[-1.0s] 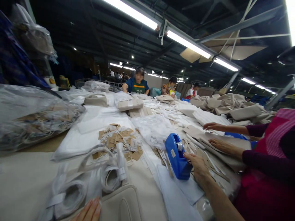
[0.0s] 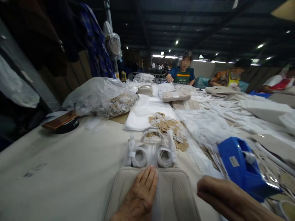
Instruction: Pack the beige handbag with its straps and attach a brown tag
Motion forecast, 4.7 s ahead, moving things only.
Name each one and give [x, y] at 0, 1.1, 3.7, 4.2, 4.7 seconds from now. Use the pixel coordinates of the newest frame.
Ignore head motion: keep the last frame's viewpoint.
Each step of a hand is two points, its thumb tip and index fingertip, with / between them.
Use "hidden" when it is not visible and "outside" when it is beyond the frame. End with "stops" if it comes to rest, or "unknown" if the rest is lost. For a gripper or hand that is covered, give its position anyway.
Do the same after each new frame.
left hand: [149, 191]/[158, 174] [156, 191]/[158, 175] [150, 192]/[156, 178] [155, 191]/[156, 178] [153, 189]/[155, 179]
right hand: [190, 189]/[195, 199] [154, 151]/[153, 150] unknown

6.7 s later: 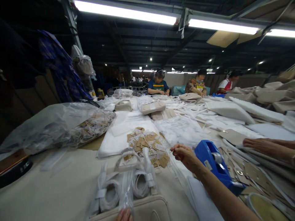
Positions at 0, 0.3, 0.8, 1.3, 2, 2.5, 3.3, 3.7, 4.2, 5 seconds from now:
brown tag with string: [171, 160] [182, 161] [199, 200] outside outside outside outside outside outside hidden
right hand: [176, 151]/[176, 151] [190, 156]/[187, 154] [217, 188]/[212, 185] [215, 212]/[210, 209] outside/[169, 208] outside outside outside outside [154, 171]/[155, 182]

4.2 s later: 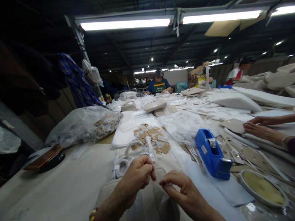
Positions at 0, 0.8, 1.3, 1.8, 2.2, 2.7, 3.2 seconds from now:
left hand: [154, 171]/[154, 170] [142, 153]/[145, 152] [134, 145]/[138, 144] [134, 146]/[139, 144] [138, 144]/[140, 144] [141, 139]/[140, 143] [137, 141]/[135, 143]
right hand: [164, 187]/[162, 189] [152, 147]/[155, 157] [148, 146]/[150, 154] [143, 143]/[142, 145] [144, 145]/[144, 147] [145, 147]/[144, 148] [144, 148]/[145, 149]

